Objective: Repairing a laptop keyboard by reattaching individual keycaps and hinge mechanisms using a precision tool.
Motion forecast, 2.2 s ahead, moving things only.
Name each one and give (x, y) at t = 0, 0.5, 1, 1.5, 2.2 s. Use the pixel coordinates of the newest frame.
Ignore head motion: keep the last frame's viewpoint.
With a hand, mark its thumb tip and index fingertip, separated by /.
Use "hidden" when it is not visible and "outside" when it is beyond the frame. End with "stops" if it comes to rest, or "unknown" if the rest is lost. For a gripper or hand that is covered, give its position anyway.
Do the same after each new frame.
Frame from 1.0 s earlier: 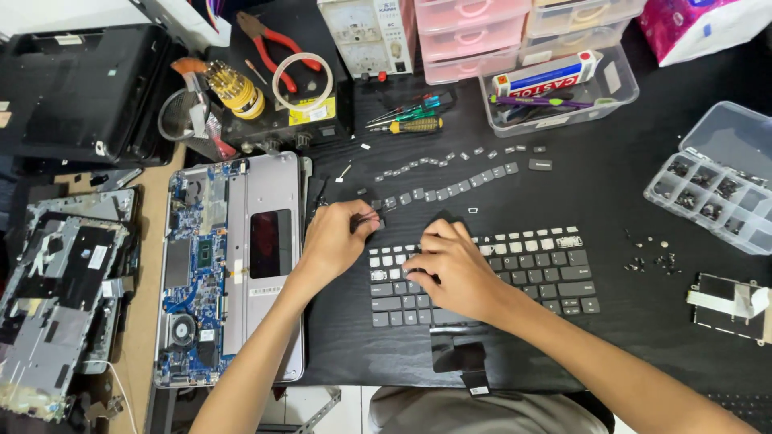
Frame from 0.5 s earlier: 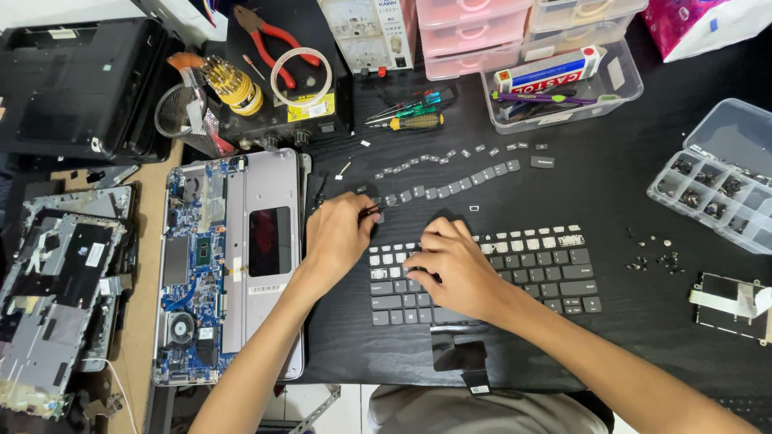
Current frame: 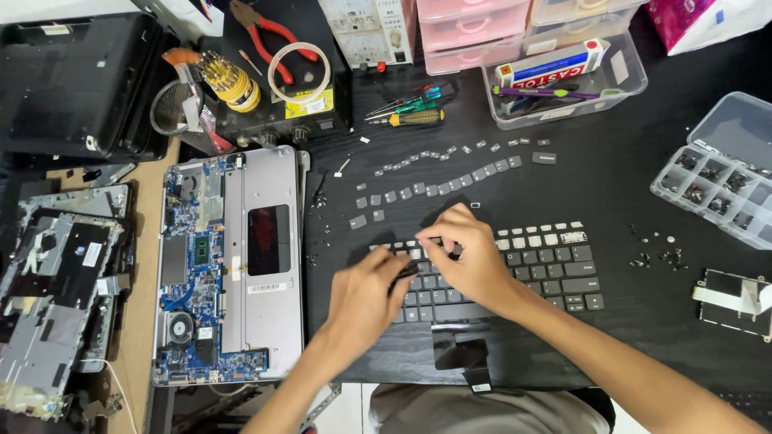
right hand: (425, 239)/(421, 244) (427, 252)/(434, 256) (423, 272)/(436, 267) (425, 272)/(440, 269) (424, 271)/(422, 264)

